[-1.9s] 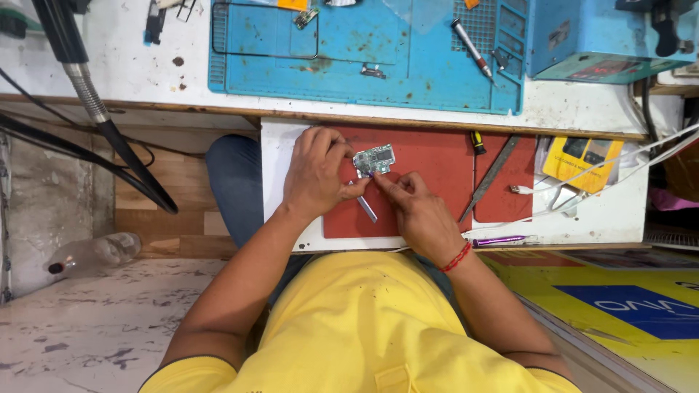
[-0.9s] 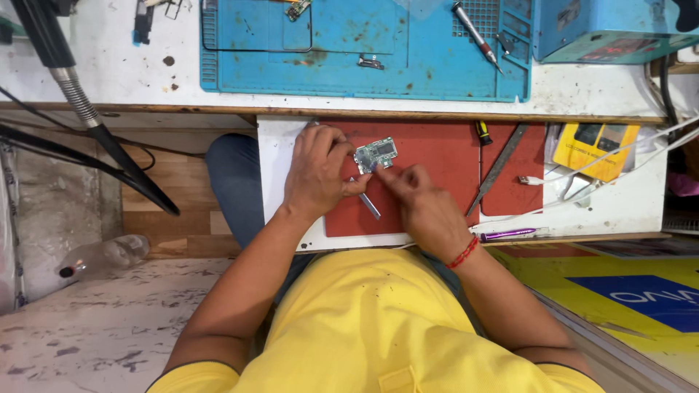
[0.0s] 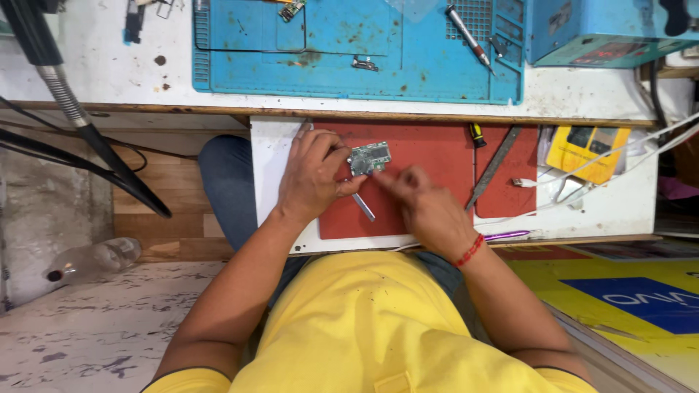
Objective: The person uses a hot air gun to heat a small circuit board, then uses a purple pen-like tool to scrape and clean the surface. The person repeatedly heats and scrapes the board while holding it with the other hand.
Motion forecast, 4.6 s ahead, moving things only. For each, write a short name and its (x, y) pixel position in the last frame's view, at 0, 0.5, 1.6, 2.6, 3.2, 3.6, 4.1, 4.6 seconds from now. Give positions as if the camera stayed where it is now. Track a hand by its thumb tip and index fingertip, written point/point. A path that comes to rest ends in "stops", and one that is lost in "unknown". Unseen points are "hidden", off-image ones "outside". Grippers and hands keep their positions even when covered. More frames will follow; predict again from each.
purple-handled cleaning brush: (370, 169) (371, 173) (388, 146) (368, 174) (381, 173) (378, 157) stops

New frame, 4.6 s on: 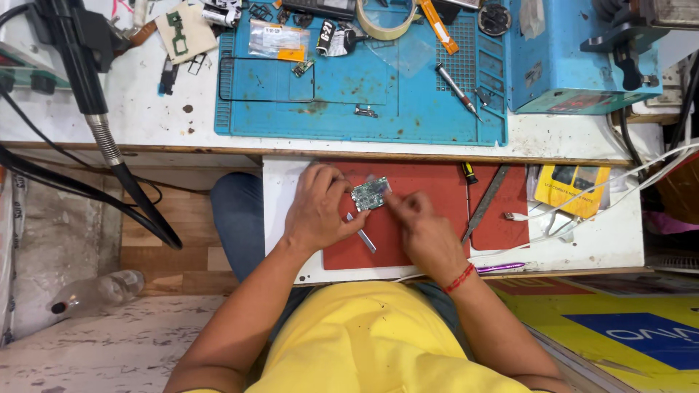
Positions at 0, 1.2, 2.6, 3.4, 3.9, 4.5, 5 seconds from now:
purple-handled cleaning brush: (382, 191) (385, 186) (378, 194) (367, 202) (367, 205) (389, 186) (390, 185)

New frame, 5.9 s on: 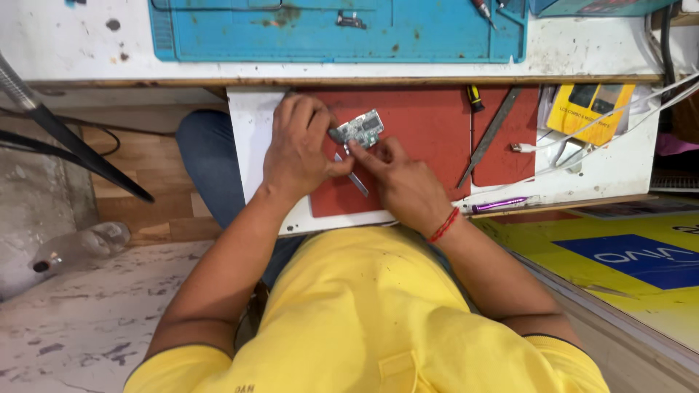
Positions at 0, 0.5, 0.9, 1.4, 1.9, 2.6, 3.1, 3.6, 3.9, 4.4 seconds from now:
purple-handled cleaning brush: (346, 143) (368, 140) (390, 119) (376, 138) (366, 133) (372, 138) (372, 131) (373, 133) (354, 146) (356, 139)
right hand: (394, 177)/(361, 144) (400, 174)/(372, 142) (414, 163)/(389, 132) (407, 172)/(384, 137) (398, 163)/(373, 131) (406, 169)/(379, 133) (400, 167)/(377, 132) (402, 168)/(375, 135) (396, 170)/(363, 138) (397, 167)/(365, 138)

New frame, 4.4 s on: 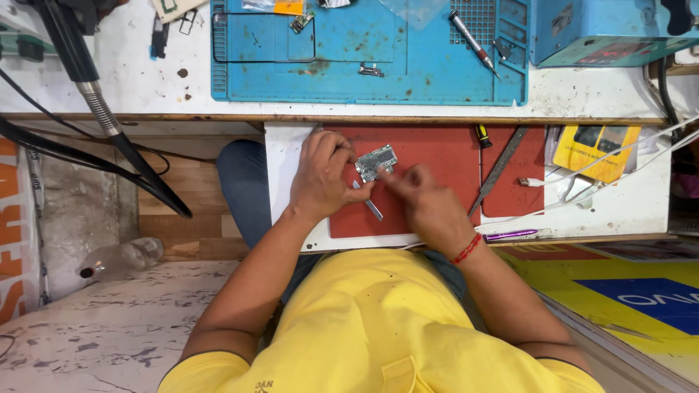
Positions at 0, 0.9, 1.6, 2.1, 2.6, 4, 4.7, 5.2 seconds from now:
purple-handled cleaning brush: (377, 170) (393, 150) (379, 171) (374, 173) (374, 178) (397, 153) (370, 175) (368, 174)
right hand: (414, 197)/(385, 170) (417, 184)/(395, 158) (416, 192)/(388, 165) (412, 197)/(384, 168) (413, 201)/(384, 171) (417, 191)/(396, 161) (406, 199)/(381, 167) (405, 195)/(381, 167)

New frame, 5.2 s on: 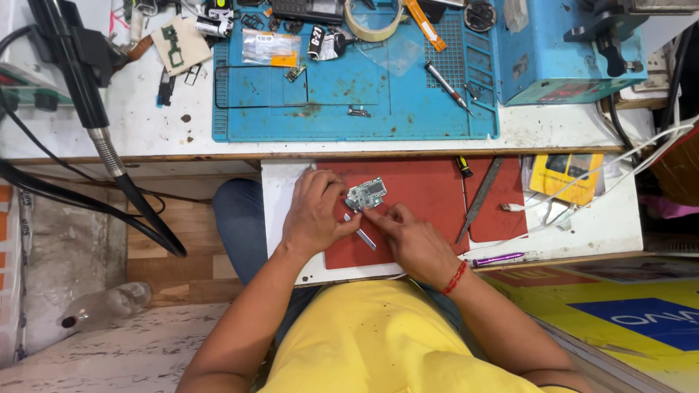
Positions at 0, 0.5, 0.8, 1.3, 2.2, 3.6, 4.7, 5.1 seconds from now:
purple-handled cleaning brush: (363, 209) (366, 202) (361, 206) (365, 209) (373, 206) (375, 192) (363, 204) (383, 182)
right hand: (398, 228)/(374, 201) (403, 223)/(376, 197) (400, 223)/(373, 198) (405, 229)/(376, 202) (412, 228)/(384, 201) (398, 219)/(375, 195) (399, 224)/(373, 198) (403, 219)/(380, 192)

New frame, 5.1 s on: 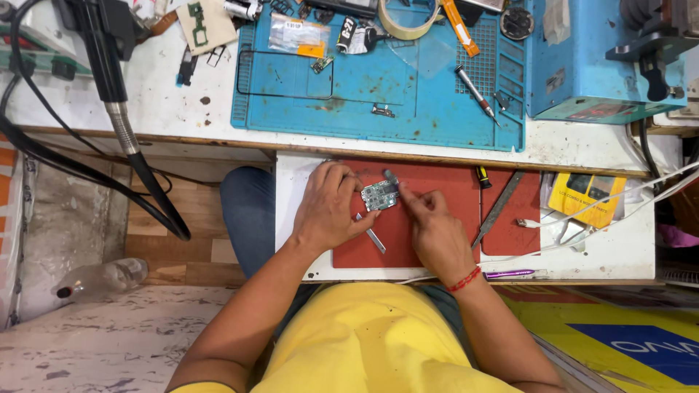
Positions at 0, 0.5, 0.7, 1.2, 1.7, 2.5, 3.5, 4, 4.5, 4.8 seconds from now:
purple-handled cleaning brush: (398, 184) (398, 185) (399, 186) (391, 186) (381, 189) (385, 201) (388, 201) (396, 193) (400, 187) (392, 192)

